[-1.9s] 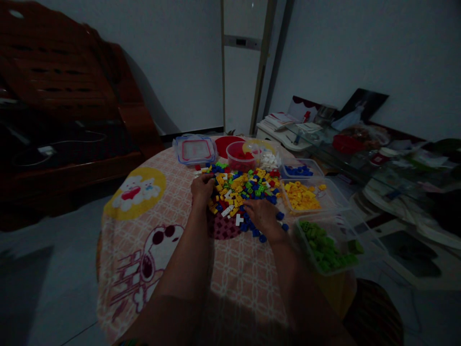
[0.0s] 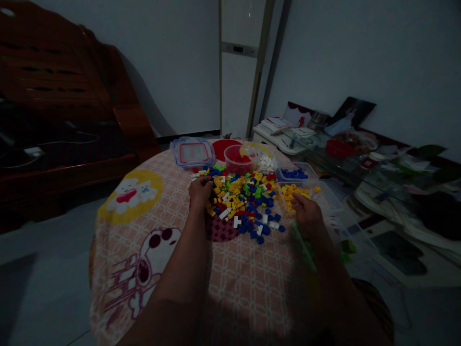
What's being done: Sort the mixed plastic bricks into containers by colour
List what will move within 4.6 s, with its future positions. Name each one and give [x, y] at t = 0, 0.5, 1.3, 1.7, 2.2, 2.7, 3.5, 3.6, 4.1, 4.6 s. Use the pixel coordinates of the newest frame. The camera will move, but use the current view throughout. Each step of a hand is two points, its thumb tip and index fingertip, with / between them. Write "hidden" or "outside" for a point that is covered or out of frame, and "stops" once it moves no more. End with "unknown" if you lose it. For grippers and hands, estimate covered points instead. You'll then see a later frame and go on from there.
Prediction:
left hand: [210, 183]/[210, 178] [210, 183]/[210, 178] [210, 183]/[211, 179] [210, 183]/[210, 179] [210, 183]/[210, 178] [209, 183]/[210, 179] [210, 183]/[210, 179] [210, 183]/[210, 178] [207, 180]/[208, 174] [233, 194]/[238, 191]
right hand: [296, 202]/[290, 195] [303, 199]/[295, 197] [303, 194]/[296, 188] [272, 196]/[266, 196] [255, 214]/[251, 217] [254, 215]/[254, 213] [255, 213]/[254, 214] [255, 213]/[254, 215] [270, 211]/[272, 213] [296, 199]/[294, 198]

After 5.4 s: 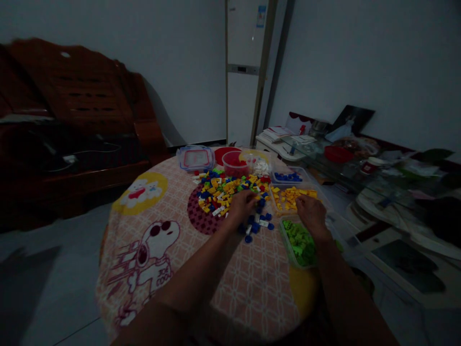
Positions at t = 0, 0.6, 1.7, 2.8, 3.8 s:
left hand: [255, 201]/[257, 197] [228, 188]/[230, 183] [262, 195]/[263, 194] [230, 189]/[233, 183] [256, 192]/[258, 187]

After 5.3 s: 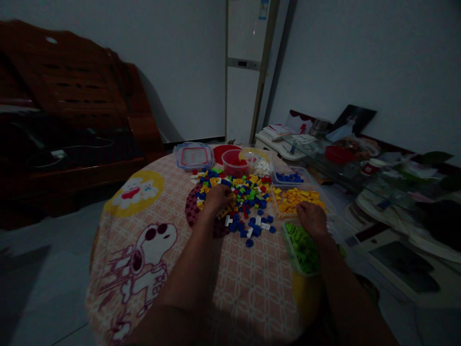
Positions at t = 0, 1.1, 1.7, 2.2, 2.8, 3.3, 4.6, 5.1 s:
left hand: [232, 198]/[232, 196] [267, 201]/[271, 194] [226, 198]/[230, 196] [244, 201]/[248, 193] [252, 195]/[254, 192] [247, 191]/[251, 187] [263, 192]/[263, 185] [251, 202]/[252, 203]

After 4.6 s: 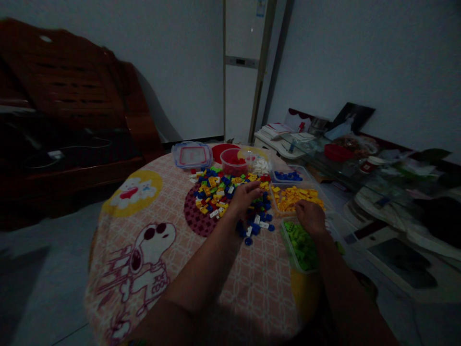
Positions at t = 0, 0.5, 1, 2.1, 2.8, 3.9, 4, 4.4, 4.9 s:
small yellow brick: hidden hidden hidden hidden hidden hidden hidden [240, 201] [269, 196]
left hand: [261, 190]/[261, 184] [250, 201]/[251, 202] [249, 207]/[249, 207] [245, 194]/[249, 192] [243, 206]/[243, 206] [234, 208]/[236, 206] [233, 210]/[236, 208] [236, 203]/[240, 202] [270, 201]/[271, 194]

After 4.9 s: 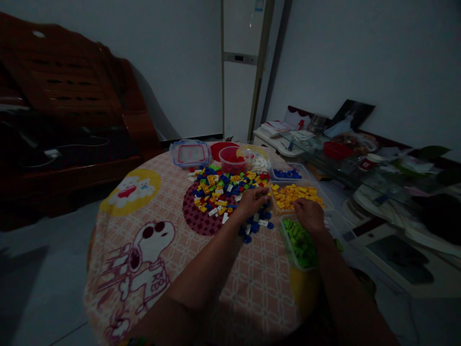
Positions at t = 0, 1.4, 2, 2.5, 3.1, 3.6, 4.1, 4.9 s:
left hand: [269, 199]/[271, 192] [269, 203]/[276, 197] [209, 182]/[203, 181] [232, 188]/[232, 179] [204, 186]/[202, 184] [215, 207]/[214, 190] [233, 194]/[236, 179] [232, 191]/[234, 185]

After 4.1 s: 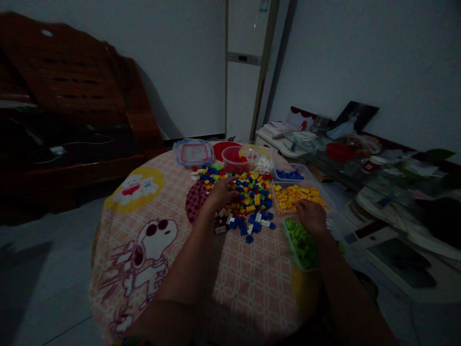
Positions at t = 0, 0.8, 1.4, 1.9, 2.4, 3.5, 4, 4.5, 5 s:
small yellow brick: hidden [237, 191] [263, 189] hidden hidden hidden hidden hidden hidden
small yellow brick: hidden hidden hidden hidden hidden [260, 197] [278, 189] hidden hidden
left hand: [236, 193]/[238, 179] [234, 191]/[237, 185] [263, 194]/[265, 187] [247, 191]/[252, 186] [239, 196]/[241, 194] [260, 202]/[260, 193] [281, 207]/[282, 194] [243, 191]/[248, 191] [244, 190]/[245, 188]

